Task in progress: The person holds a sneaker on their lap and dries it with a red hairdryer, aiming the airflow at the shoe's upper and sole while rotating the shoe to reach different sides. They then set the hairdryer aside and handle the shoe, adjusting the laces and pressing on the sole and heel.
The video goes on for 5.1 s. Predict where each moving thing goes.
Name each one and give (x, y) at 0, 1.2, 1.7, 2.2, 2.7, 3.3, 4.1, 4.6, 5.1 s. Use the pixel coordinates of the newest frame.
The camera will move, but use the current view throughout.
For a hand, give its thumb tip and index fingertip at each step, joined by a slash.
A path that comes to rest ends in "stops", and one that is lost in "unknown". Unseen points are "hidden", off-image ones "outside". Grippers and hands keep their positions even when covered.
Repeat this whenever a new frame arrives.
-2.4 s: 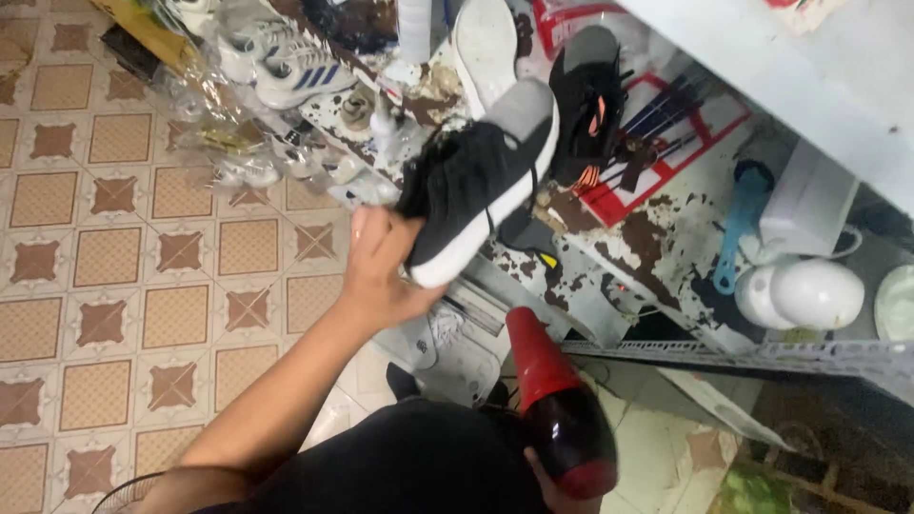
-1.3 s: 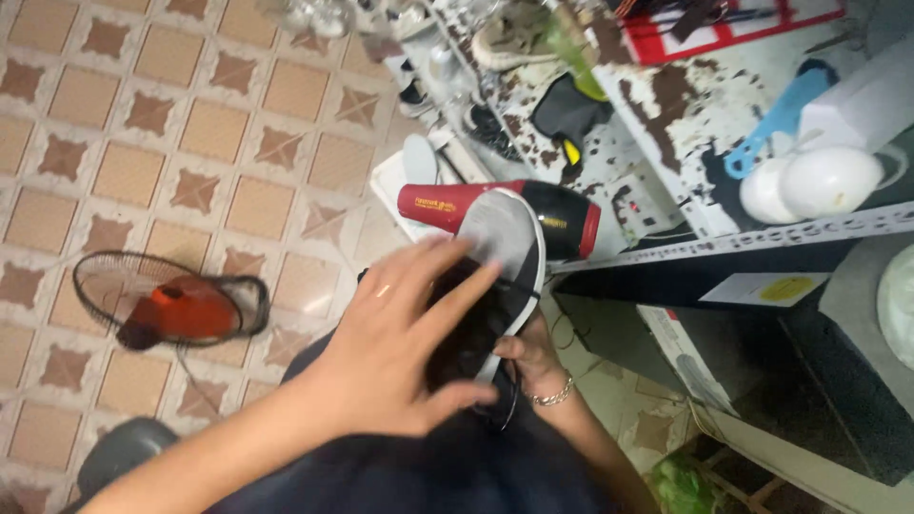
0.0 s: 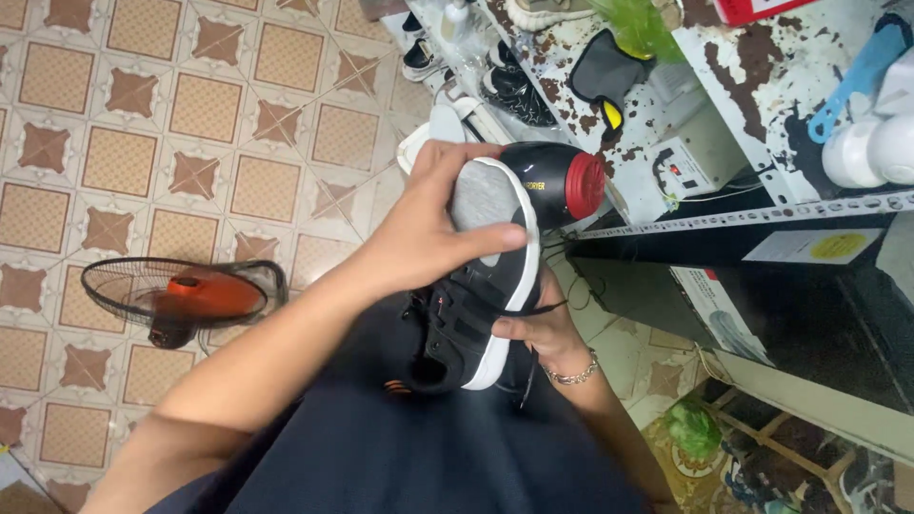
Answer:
black and grey sneaker: (478, 283) (477, 315) (469, 315) (453, 311) (470, 306) (447, 214) (509, 260) (475, 253) (471, 257)
red and black hairdryer: (536, 183) (779, 353) (773, 357) (755, 347) (743, 341) (705, 366) (579, 223) (549, 229) (540, 231)
black insole with yellow underside: hidden hidden hidden hidden hidden (458, 270) (530, 299) hidden hidden
left hand: (511, 241)/(492, 153) (519, 237)/(521, 220) (514, 240)/(518, 226) (493, 246)/(486, 228) (443, 223)/(500, 232) (394, 186)/(481, 201) (468, 233)/(469, 212) (482, 345)/(481, 327) (488, 344)/(501, 321)
right hand: (497, 327)/(491, 248) (698, 405)/(686, 397) (719, 448)/(700, 416) (704, 437)/(683, 415) (712, 435)/(677, 413) (669, 440)/(664, 405) (532, 312)/(538, 279) (512, 325)/(524, 293) (517, 322)/(523, 296)

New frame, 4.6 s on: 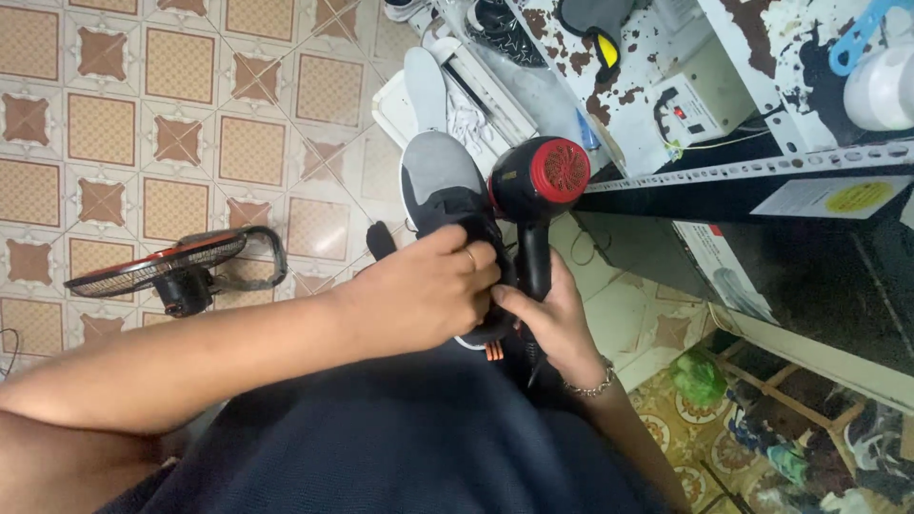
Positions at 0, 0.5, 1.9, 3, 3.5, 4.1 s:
black and grey sneaker: (454, 214) (451, 219) (454, 223) (530, 229) (484, 249) (474, 243)
red and black hairdryer: (534, 183) (526, 186) (525, 197) (592, 209) (543, 197) (521, 229)
black insole with yellow underside: hidden hidden (533, 351) (586, 291) (617, 317) (694, 383)
left hand: (462, 310)/(461, 292) (470, 309)/(484, 284) (494, 353)/(499, 342) (531, 344)/(568, 317) (515, 399)/(553, 399) (522, 402)/(548, 401)
right hand: (498, 288)/(511, 253) (505, 284)/(512, 257) (485, 308)/(509, 251) (520, 297)/(539, 261) (511, 285)/(513, 258) (496, 298)/(484, 279)

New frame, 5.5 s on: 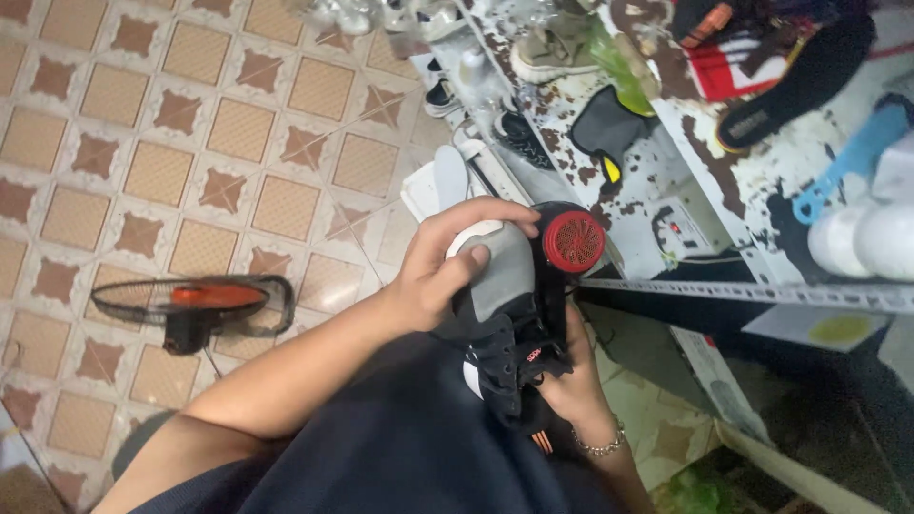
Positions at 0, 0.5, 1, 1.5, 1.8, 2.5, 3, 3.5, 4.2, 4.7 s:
black and grey sneaker: (507, 321) (518, 321) (518, 290) (521, 313) (541, 333) (619, 342) (609, 296) (526, 348) (416, 371) (409, 373)
red and black hairdryer: (566, 246) (589, 251) (617, 260) (618, 284) (636, 304) (690, 302) (700, 273) (690, 295) (663, 352) (667, 410)
left hand: (484, 252)/(527, 220) (524, 241)/(554, 198) (513, 150)/(576, 171) (539, 169)/(589, 195) (581, 222)/(622, 225) (703, 261)/(746, 234) (649, 195)/(670, 175) (539, 254)/(538, 237) (436, 282)/(443, 262) (435, 285)/(425, 258)
right hand: (518, 359)/(547, 297) (525, 352)/(564, 286) (537, 342)/(573, 301) (543, 353)/(582, 313) (552, 375)/(589, 334) (580, 379)/(633, 338) (627, 376)/(651, 326) (641, 356)/(644, 339) (631, 464)/(615, 437) outside/(608, 477)

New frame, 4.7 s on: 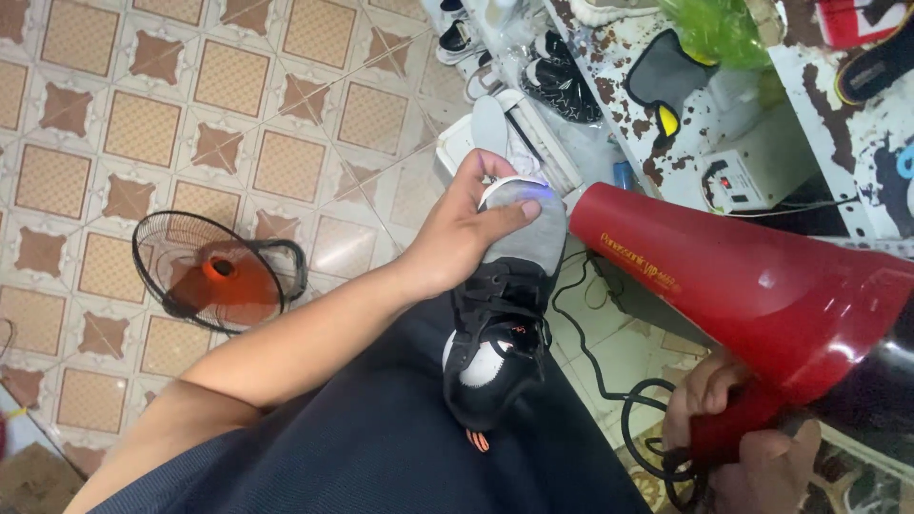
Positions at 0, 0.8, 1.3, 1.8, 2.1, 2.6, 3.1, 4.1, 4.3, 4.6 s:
black and grey sneaker: (503, 303) (518, 294) (556, 293) (572, 298) (574, 300) (572, 302) (573, 304) (599, 331) stops
red and black hairdryer: (800, 314) (812, 297) (852, 269) (871, 276) (869, 280) (876, 283) (887, 275) (716, 212) stops
left hand: (532, 209)/(517, 182) (549, 206)/(511, 164) (578, 212)/(524, 151) (595, 219)/(536, 160) (592, 215)/(552, 163) (590, 218)/(547, 164) (591, 220)/(557, 168) (663, 238)/(676, 207) (656, 235)/(667, 212) (672, 249)/(684, 182)
right hand: (757, 415)/(719, 389) (766, 405)/(726, 381) (829, 381)/(773, 360) (847, 385)/(790, 368) (858, 393)/(791, 371) (856, 396)/(794, 372) (840, 391)/(788, 363) (645, 315)/(661, 260) stops

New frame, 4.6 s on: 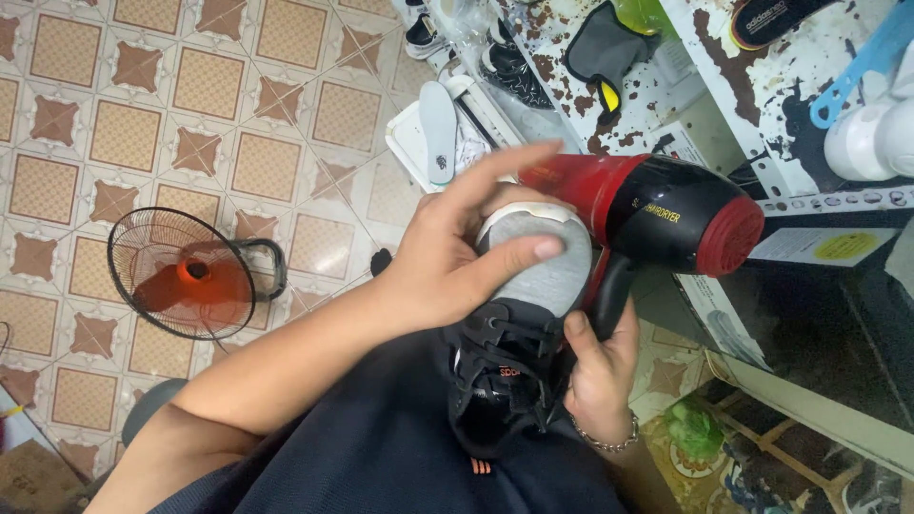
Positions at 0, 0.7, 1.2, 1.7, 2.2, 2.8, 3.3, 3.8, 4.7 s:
black and grey sneaker: (514, 326) (513, 327) (516, 327) (512, 321) (512, 325) (508, 323) (511, 311) (508, 311) (478, 287)
red and black hairdryer: (643, 208) (643, 211) (643, 212) (645, 211) (643, 212) (630, 210) (631, 206) (628, 204) (602, 206)
left hand: (551, 244)/(559, 175) (550, 248)/(544, 228) (555, 261)/(560, 180) (553, 235)/(524, 226) (554, 254)/(557, 191) (549, 226)/(528, 219) (550, 247)/(549, 138) (532, 232)/(549, 183) (478, 164)/(502, 161)
right hand: (573, 313)/(594, 261) (571, 316)/(590, 275) (574, 317)/(593, 264) (566, 316)/(591, 273) (565, 320)/(595, 270) (558, 311)/(582, 276) (561, 307)/(583, 271) (556, 305)/(578, 267) (551, 301)/(557, 275)

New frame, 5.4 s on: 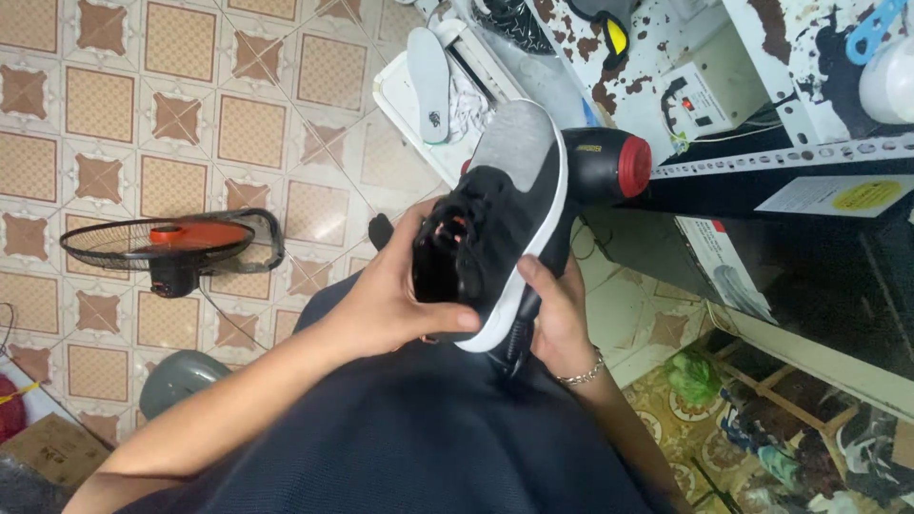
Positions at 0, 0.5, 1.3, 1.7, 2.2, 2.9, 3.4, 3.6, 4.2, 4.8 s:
black and grey sneaker: (493, 228) (484, 227) (464, 186) (444, 155) (439, 156) (446, 158) (450, 158) (451, 159) (452, 167) (473, 180)
red and black hairdryer: (588, 164) (598, 169) (705, 253) (666, 278) (666, 263) (678, 246) (688, 239) (693, 241) (697, 241) (768, 216)
left hand: (476, 317)/(449, 194) (467, 307)/(464, 227) (459, 267)/(445, 183) (449, 239)/(415, 174) (446, 241)/(410, 177) (447, 246)/(413, 183) (448, 248)/(414, 182) (446, 249)/(409, 168) (446, 256)/(406, 170) (431, 265)/(411, 173)
right hand: (523, 263)/(522, 215) (567, 246)/(545, 245) (656, 331)/(637, 317) (634, 362)/(612, 339) (635, 352)/(601, 328) (649, 338)/(601, 321) (658, 331)/(608, 315) (658, 332)/(609, 315) (665, 332)/(614, 313) (729, 329)/(659, 316)

